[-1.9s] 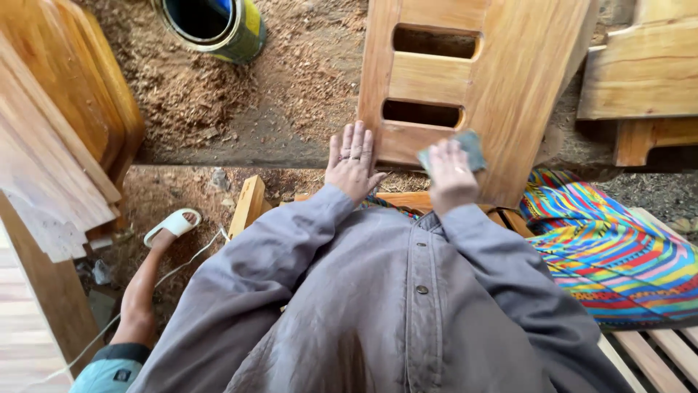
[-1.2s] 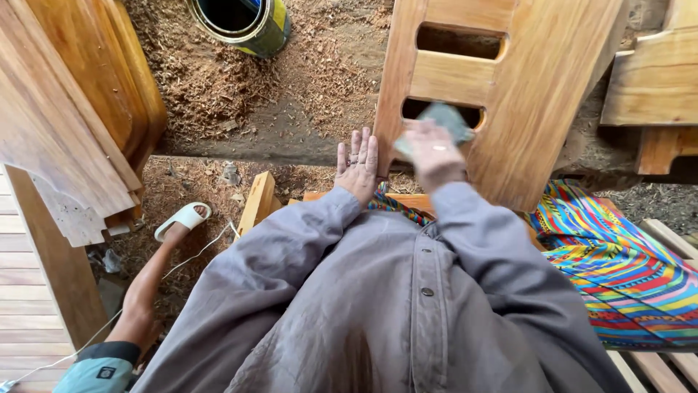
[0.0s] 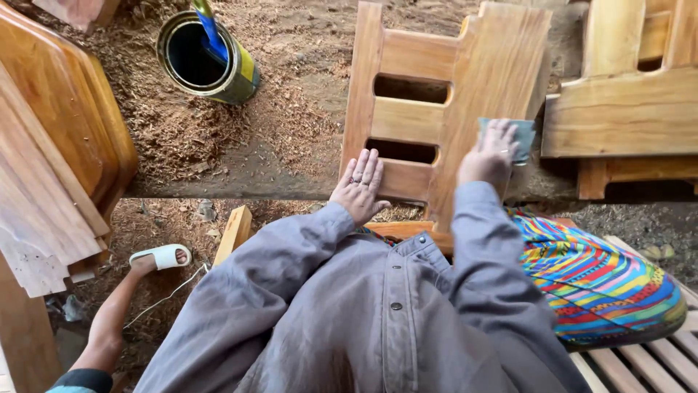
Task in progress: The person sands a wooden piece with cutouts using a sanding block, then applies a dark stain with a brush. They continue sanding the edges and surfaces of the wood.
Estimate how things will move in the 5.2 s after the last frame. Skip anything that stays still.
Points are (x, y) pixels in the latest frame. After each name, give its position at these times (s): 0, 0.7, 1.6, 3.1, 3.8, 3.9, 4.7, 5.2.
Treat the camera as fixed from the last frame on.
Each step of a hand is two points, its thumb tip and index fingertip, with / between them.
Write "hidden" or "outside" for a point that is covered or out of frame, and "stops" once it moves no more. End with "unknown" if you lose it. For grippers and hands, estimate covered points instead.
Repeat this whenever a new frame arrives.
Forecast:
grey-green folded sandpaper pad: (508, 140) (395, 59) (418, 39) (430, 38) (537, 83) (498, 80) (487, 47) (522, 98)
right hand: (475, 136)/(486, 120) (379, 78)/(376, 55) (398, 57)/(397, 49) (427, 43)/(431, 35) (500, 78)/(510, 71) (470, 76)/(483, 64) (465, 55)/(471, 43) (507, 98)/(526, 79)

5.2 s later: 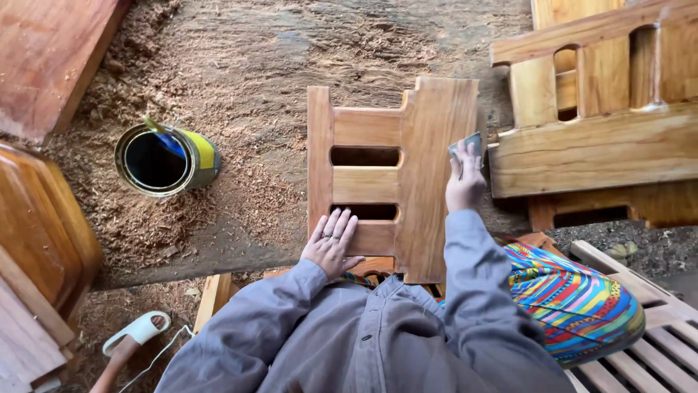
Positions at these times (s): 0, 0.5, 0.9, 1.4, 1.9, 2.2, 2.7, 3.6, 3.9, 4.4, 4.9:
grey-green folded sandpaper pad: (467, 151) (428, 198) (437, 222) (440, 224) (404, 234) (400, 237) (402, 235) (385, 209) (390, 212) (441, 215) (390, 223)
left hand: (362, 261)/(355, 218) (362, 262)/(356, 218) (375, 264)/(365, 218) (379, 261)/(383, 234) (383, 232)/(379, 223) (387, 235)/(381, 228) (394, 235)/(390, 225) (362, 254)/(370, 241) (363, 255)/(371, 241) (387, 257)/(385, 229) (377, 251)/(379, 241)
right hand: (454, 151)/(467, 134) (412, 208)/(413, 195) (414, 233)/(419, 225) (434, 223)/(446, 220) (417, 239)/(440, 221) (390, 266)/(414, 238) (390, 251)/(402, 239) (393, 214)/(397, 210) (399, 217)/(401, 216) (438, 216)/(441, 211) (398, 219)/(403, 223)

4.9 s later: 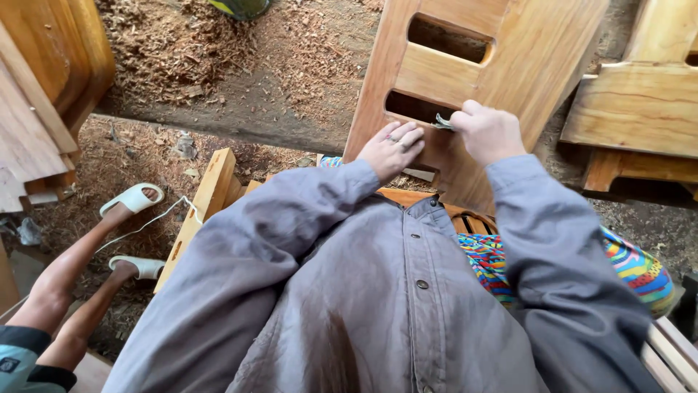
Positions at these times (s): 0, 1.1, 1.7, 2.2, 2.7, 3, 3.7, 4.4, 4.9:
grey-green folded sandpaper pad: (446, 122) (438, 118) (442, 117) (562, 62) (449, 110) (403, 104) (394, 103) (443, 96) (483, 115)
left hand: (418, 153)/(425, 142) (390, 156)/(393, 143) (391, 156)/(393, 142) (382, 152)/(396, 141) (385, 154)/(391, 144) (384, 153)/(390, 145) (372, 164)/(380, 155) (373, 162)/(384, 145) (394, 160)/(409, 116)
right hand: (457, 120)/(462, 126) (448, 121)/(448, 121) (455, 107)/(456, 118) (547, 69)/(562, 55) (455, 103)/(453, 108) (414, 96)/(413, 106) (391, 105)/(406, 106) (424, 102)/(443, 87) (468, 128)/(487, 104)

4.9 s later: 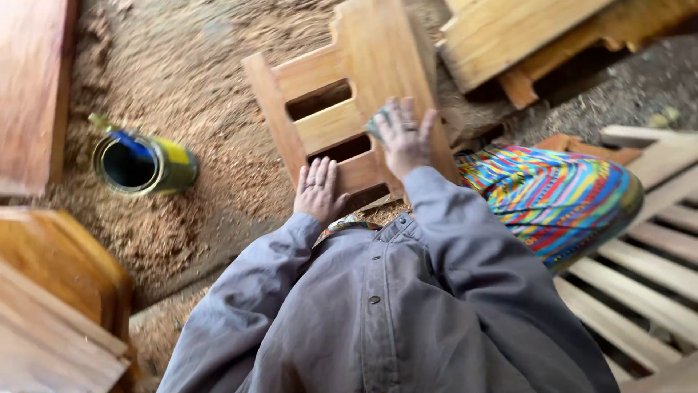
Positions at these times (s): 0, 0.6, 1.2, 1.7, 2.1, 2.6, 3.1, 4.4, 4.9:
grey-green folded sandpaper pad: (382, 124) (413, 155) (422, 134) (412, 89) (410, 112) (424, 140) (409, 106) (397, 37) (357, 13)
left hand: (349, 199)/(334, 163) (346, 199)/(331, 162) (345, 199)/(331, 161) (344, 197)/(329, 160) (351, 190)/(333, 158) (352, 184)/(334, 161) (350, 183)/(334, 157) (323, 141)/(298, 113) (322, 141)/(297, 113)
right hand: (382, 140)/(375, 117) (400, 179)/(397, 147) (395, 157)/(407, 124) (386, 116)/(400, 82) (385, 139)/(393, 105) (396, 163)/(408, 128) (386, 125)/(396, 93) (374, 66)/(378, 34) (341, 45)/(339, 10)

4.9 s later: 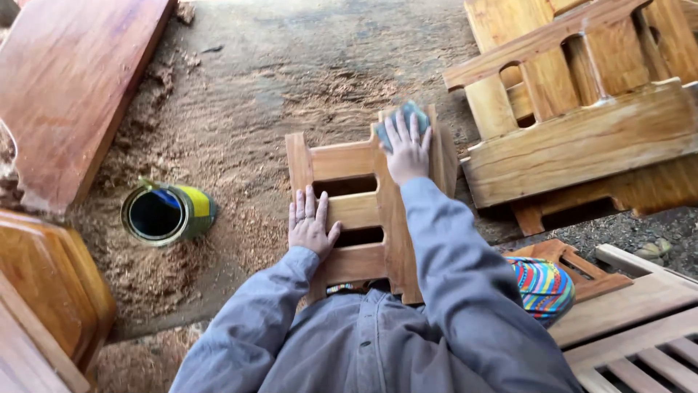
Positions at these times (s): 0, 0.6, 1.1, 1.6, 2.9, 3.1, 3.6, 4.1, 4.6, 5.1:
grey-green folded sandpaper pad: (401, 124) (393, 148) (399, 223) (436, 223) (317, 223) (299, 161) (396, 154) (462, 162) (465, 185) (486, 213)
left hand: (341, 225)/(325, 193) (340, 225)/(324, 194) (327, 247)/(312, 219) (320, 298)/(306, 270) (328, 300)/(318, 296) (327, 301)/(317, 297) (326, 300)/(316, 294) (311, 240)/(304, 235) (306, 188)/(296, 192) (324, 176)/(308, 175)
right hand: (380, 145)/(387, 118) (370, 172)/(376, 145) (370, 231)/(382, 211) (410, 230)/(417, 211) (308, 240)/(296, 224) (294, 186)/(282, 172) (369, 161)/(375, 141) (462, 164)/(461, 162) (470, 180)/(462, 190) (502, 214)/(492, 221)

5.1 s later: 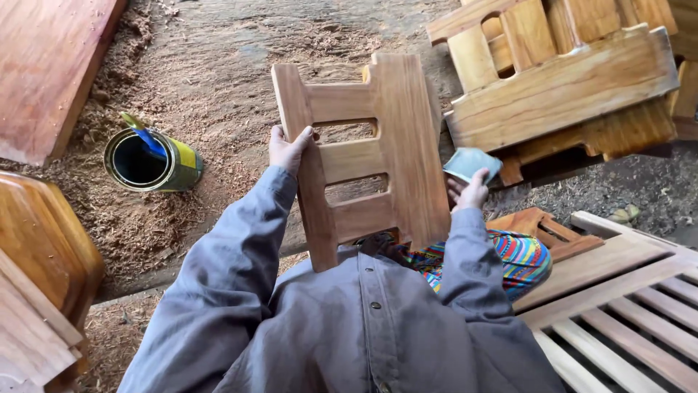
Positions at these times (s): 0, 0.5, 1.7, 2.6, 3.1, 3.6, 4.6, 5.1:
grey-green folded sandpaper pad: (472, 166) (503, 132) (460, 146) (344, 222) (359, 193) (341, 233) (359, 204) (404, 209)
wooden panel with two slot cutouts: (373, 157) (415, 160) (314, 200) (358, 214) (355, 208) (379, 212) (383, 202) (383, 212)
left hand: (316, 125)/(299, 126) (364, 153)/(342, 136) (254, 225)/(219, 210) (326, 264)/(288, 251) (327, 269)/(289, 252) (330, 285)/(296, 267) (323, 281)/(286, 264) (325, 289)/(294, 264)
right hand: (487, 165)/(477, 175) (503, 131)/(493, 141) (449, 144)/(484, 144) (348, 236)/(340, 214) (352, 214)/(354, 188) (355, 241)/(347, 233) (377, 204)/(359, 202) (405, 219)/(396, 200)

